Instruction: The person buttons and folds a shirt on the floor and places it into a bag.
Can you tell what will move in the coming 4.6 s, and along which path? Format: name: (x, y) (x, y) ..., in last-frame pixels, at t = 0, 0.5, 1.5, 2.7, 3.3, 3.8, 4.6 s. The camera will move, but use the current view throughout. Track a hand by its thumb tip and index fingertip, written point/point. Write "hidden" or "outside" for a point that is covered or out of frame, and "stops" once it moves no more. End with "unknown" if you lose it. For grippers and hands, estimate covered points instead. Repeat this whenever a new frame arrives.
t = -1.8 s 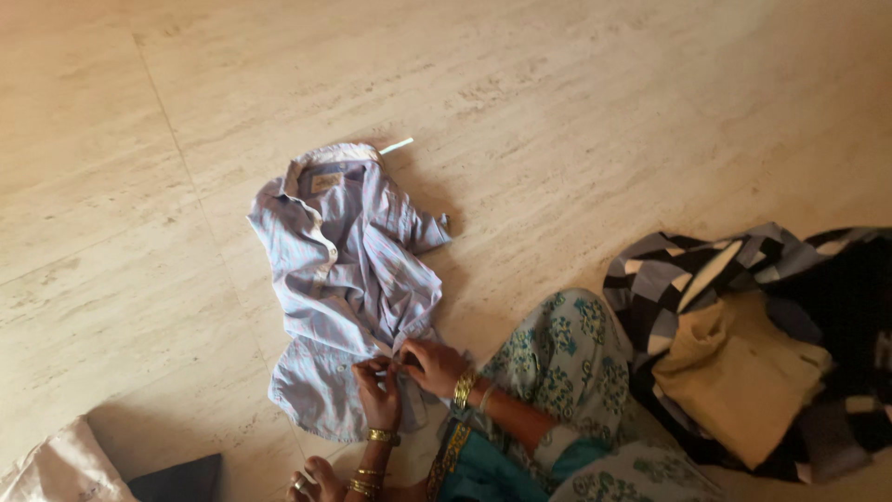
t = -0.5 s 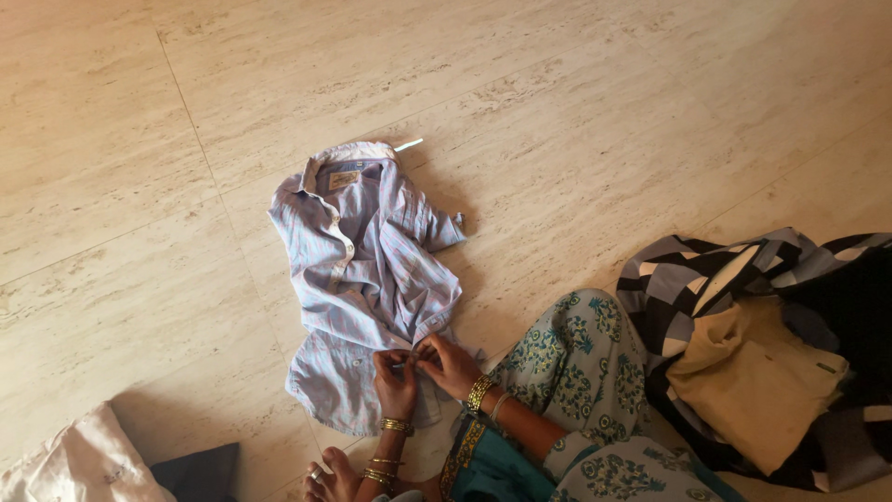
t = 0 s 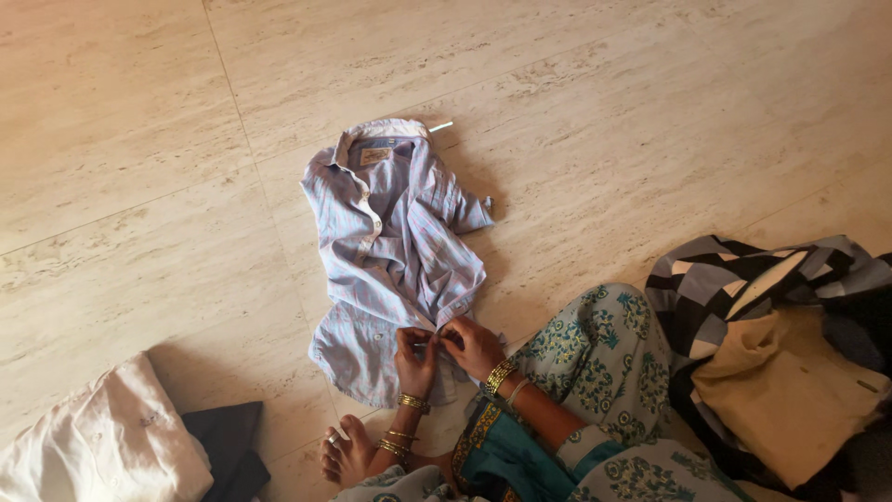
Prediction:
light blue striped shirt: (396, 262) (396, 261) (392, 259) (416, 250) (417, 278) (406, 261) (398, 247)
left hand: (434, 336)/(420, 336) (428, 336)/(419, 338) (446, 324)/(436, 297) (340, 341)/(343, 339) (411, 360)/(411, 350) (432, 304)/(421, 301) (433, 285)/(421, 288)
right hand: (442, 340)/(447, 334) (440, 340)/(444, 333) (456, 295)/(457, 286) (521, 239)/(519, 221) (490, 294)/(486, 289) (466, 304)/(485, 314) (446, 295)/(443, 283)

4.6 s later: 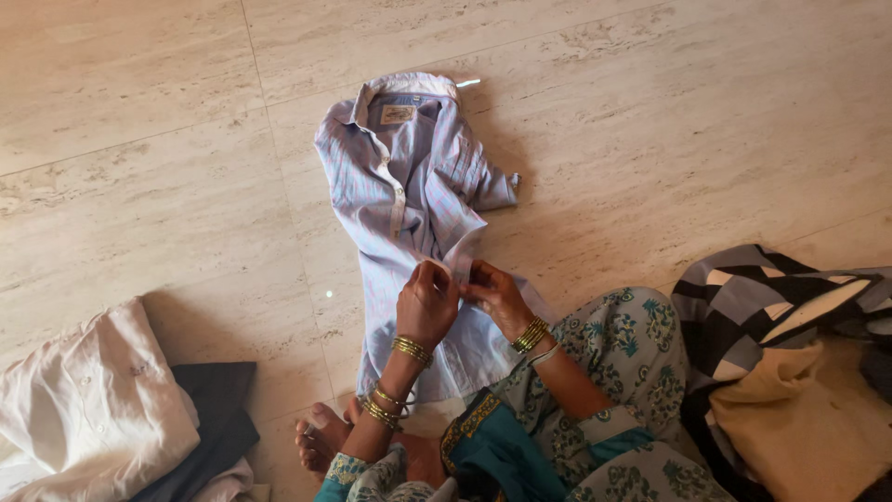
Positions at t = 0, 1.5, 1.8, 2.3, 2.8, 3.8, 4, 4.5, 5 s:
light blue striped shirt: (422, 230) (412, 231) (417, 229) (417, 226) (419, 232) (435, 228) (438, 233) (511, 287) (448, 230)
left hand: (454, 278)/(441, 280) (451, 278)/(444, 278) (458, 283)/(451, 283) (451, 281)/(449, 279) (451, 285)/(450, 284) (442, 270)/(435, 268) (443, 279)/(435, 275) (476, 319)/(466, 309) (454, 260)/(452, 258)
right hand: (466, 289)/(464, 275) (471, 275)/(470, 264) (473, 280)/(475, 272) (467, 287)/(470, 279) (467, 296)/(470, 289) (498, 277)/(493, 269) (505, 280)/(509, 280) (573, 299)/(572, 298) (503, 241)/(507, 239)

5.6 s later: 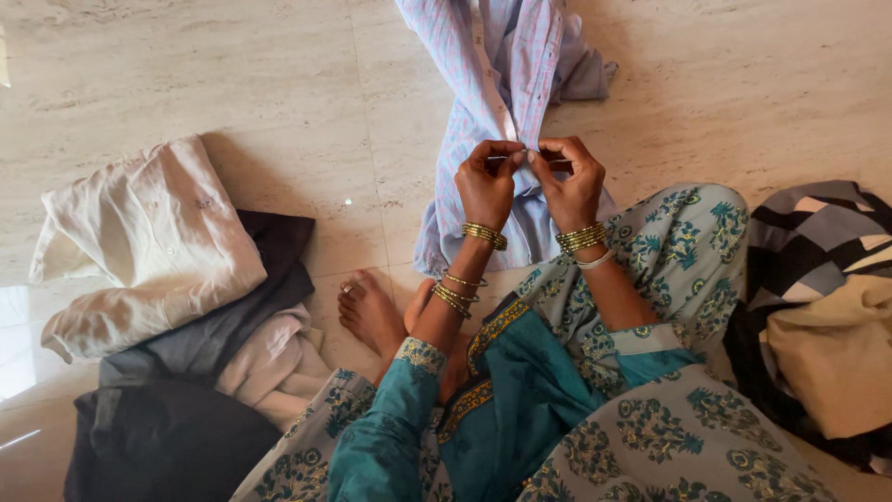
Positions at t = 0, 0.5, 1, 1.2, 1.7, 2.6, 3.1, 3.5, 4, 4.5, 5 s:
light blue striped shirt: (502, 105) (499, 107) (498, 99) (495, 103) (496, 97) (497, 105) (508, 95) (514, 92) (509, 94) stops
left hand: (517, 153)/(515, 149) (518, 151)/(513, 150) (510, 148)/(509, 146) (509, 153)/(505, 148) (505, 161)/(489, 149) (485, 154)/(482, 151) (544, 126)/(537, 126) (535, 122)/(525, 117) (537, 123)/(528, 124) (523, 125)/(508, 136) (518, 128)/(512, 136)
right hand: (531, 153)/(540, 146) (530, 160)/(530, 153) (522, 157)/(531, 149) (525, 157)/(528, 156) (527, 159)/(528, 156) (554, 129)/(551, 128) (553, 124)/(562, 116) (544, 134)/(554, 123) (547, 134)/(553, 121) (541, 134)/(541, 124) (541, 132)/(542, 125)

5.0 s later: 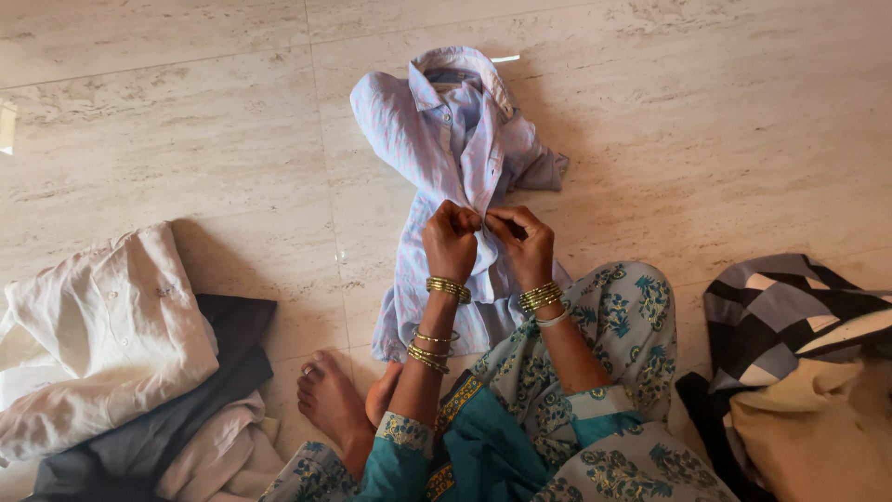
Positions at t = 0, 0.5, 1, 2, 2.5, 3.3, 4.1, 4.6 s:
light blue striped shirt: (457, 192) (455, 187) (454, 203) (465, 207) (471, 206) (477, 206) (470, 208) (461, 212)
left hand: (470, 216)/(465, 223) (483, 209)/(461, 208) (463, 240)/(448, 248) (448, 218)/(442, 217) (465, 217)/(459, 208) (467, 218)/(464, 218) (477, 221)/(472, 219) (470, 227)/(458, 223)
right hand: (489, 219)/(490, 212) (487, 220)/(495, 212) (504, 219)/(495, 218) (509, 214)/(512, 211) (514, 212)/(515, 211) (481, 222)/(488, 218) (483, 228)/(488, 225) (488, 232)/(484, 233)

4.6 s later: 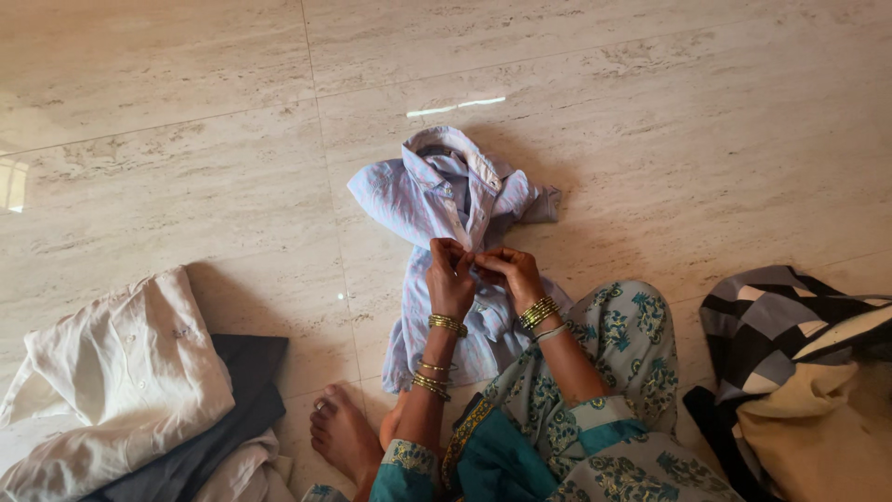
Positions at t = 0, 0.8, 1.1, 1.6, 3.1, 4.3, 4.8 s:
light blue striped shirt: (457, 240) (462, 252) (466, 258) (473, 265) (457, 258) stops
left hand: (467, 253)/(455, 250) (468, 261)/(452, 259) (448, 247)/(449, 246) (477, 260)/(473, 259) (478, 239)/(471, 244) (474, 241)/(470, 245) (466, 248)/(466, 249)
right hand: (484, 258)/(480, 259) (477, 260)/(489, 253) (487, 255)/(497, 251) (505, 238)/(504, 238) (489, 242)/(493, 233) (480, 250)/(496, 242) (480, 257)/(494, 242)

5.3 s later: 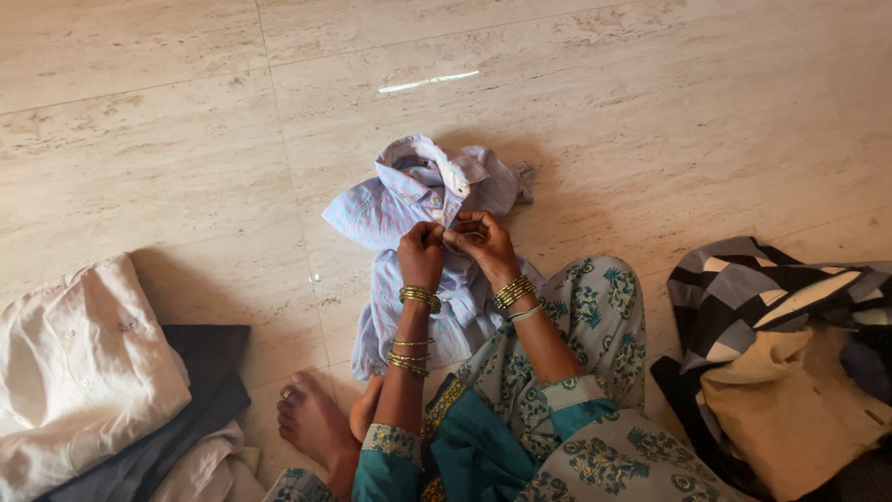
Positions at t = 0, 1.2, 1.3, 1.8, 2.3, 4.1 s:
light blue striped shirt: (435, 244) (445, 255) (445, 253) (436, 240) (424, 217) (375, 75)
left hand: (435, 228)/(435, 230) (398, 220)/(388, 206) (399, 215)/(395, 214) (375, 124)/(379, 122) (304, 312)/(271, 189) unknown
right hand: (450, 235)/(458, 217) (468, 250)/(487, 257) (484, 219)/(503, 230) (473, 168)/(469, 145) (483, 101)/(483, 106) (662, 94)/(695, 67)

